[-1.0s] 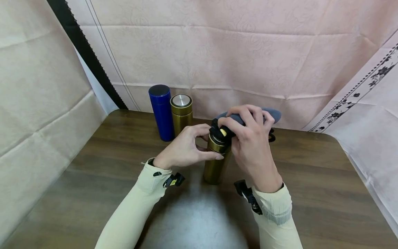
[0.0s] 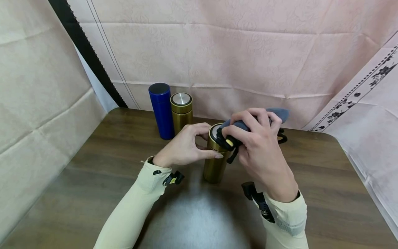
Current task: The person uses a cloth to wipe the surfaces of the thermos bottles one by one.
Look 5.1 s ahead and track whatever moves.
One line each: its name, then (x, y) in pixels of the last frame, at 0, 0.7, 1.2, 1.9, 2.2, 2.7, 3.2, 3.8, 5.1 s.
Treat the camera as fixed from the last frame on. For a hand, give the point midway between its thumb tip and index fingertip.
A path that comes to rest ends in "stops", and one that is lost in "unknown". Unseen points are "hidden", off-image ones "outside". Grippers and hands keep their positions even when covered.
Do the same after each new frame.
gray and yellow cloth: (248, 128) (236, 125) (248, 125) (238, 128) (233, 126) (239, 124) (248, 126) (241, 130) (250, 126)
right hand: (236, 136) (223, 128) (238, 129) (225, 136) (218, 131) (228, 127) (238, 131) (230, 137) (239, 129)

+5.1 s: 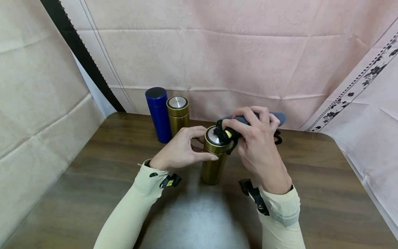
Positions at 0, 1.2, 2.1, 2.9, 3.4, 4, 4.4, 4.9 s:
gray and yellow cloth: (245, 127) (236, 126) (248, 131) (232, 129) (241, 128) (245, 135) stops
left hand: (216, 149) (215, 149) (216, 150) (214, 149) (216, 149) (215, 150) (214, 153) (214, 157)
right hand: (234, 130) (221, 128) (236, 136) (217, 132) (228, 131) (236, 135) (237, 134) (247, 127)

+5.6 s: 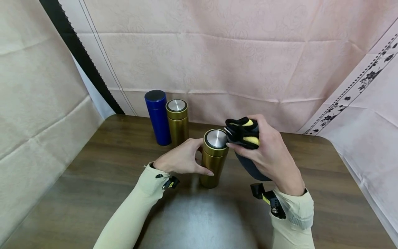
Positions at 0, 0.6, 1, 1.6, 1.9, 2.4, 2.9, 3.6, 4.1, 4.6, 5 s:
gold thermos bottle: (213, 158) (214, 156) (206, 143) (187, 125) (177, 118) (171, 113) (171, 110) (173, 112) (170, 111) (167, 109) (171, 111)
gray and yellow cloth: (247, 145) (249, 145) (249, 147) (253, 147) (254, 149) (254, 147) (250, 149) (250, 145) (244, 149) (239, 155) (245, 154)
left hand: (214, 162) (214, 158) (209, 148) (189, 131) (181, 124) (172, 120) (167, 114) (167, 116) (166, 116) (164, 114) (167, 117)
right hand: (237, 133) (241, 132) (242, 135) (243, 137) (243, 141) (246, 142) (237, 145) (238, 134) (231, 139) (225, 148) (233, 145)

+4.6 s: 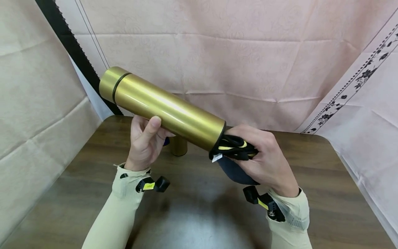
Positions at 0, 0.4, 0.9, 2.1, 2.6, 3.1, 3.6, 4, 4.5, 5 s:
gray and yellow cloth: (234, 154) (240, 153) (245, 147) (241, 153) (246, 148) (243, 146) (241, 151) (242, 154) (244, 152) (247, 146)
left hand: (160, 114) (163, 117) (161, 120) (164, 119) (164, 120) (163, 118) (165, 120) stops
right hand: (221, 147) (228, 144) (234, 134) (228, 145) (234, 136) (231, 134) (227, 143) (228, 147) (230, 143) (234, 134)

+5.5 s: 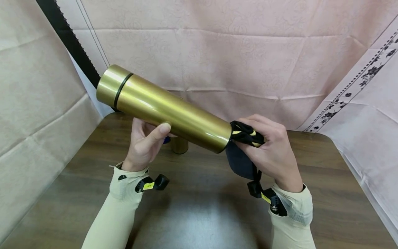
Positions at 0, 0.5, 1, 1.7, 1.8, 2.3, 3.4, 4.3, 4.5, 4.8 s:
right hand: (232, 133) (228, 141) (228, 143) (234, 137) (235, 135) (232, 129) (232, 136) (233, 140) (235, 137) (236, 134)

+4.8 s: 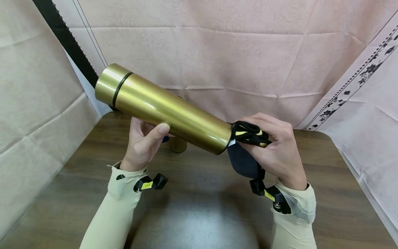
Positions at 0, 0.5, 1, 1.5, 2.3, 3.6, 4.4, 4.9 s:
gray and yellow cloth: (248, 145) (241, 146) (238, 149) (237, 150) (237, 151) (236, 151) (242, 147) (237, 149)
right hand: (235, 134) (228, 136) (224, 140) (225, 141) (222, 142) (222, 142) (229, 136) (225, 137)

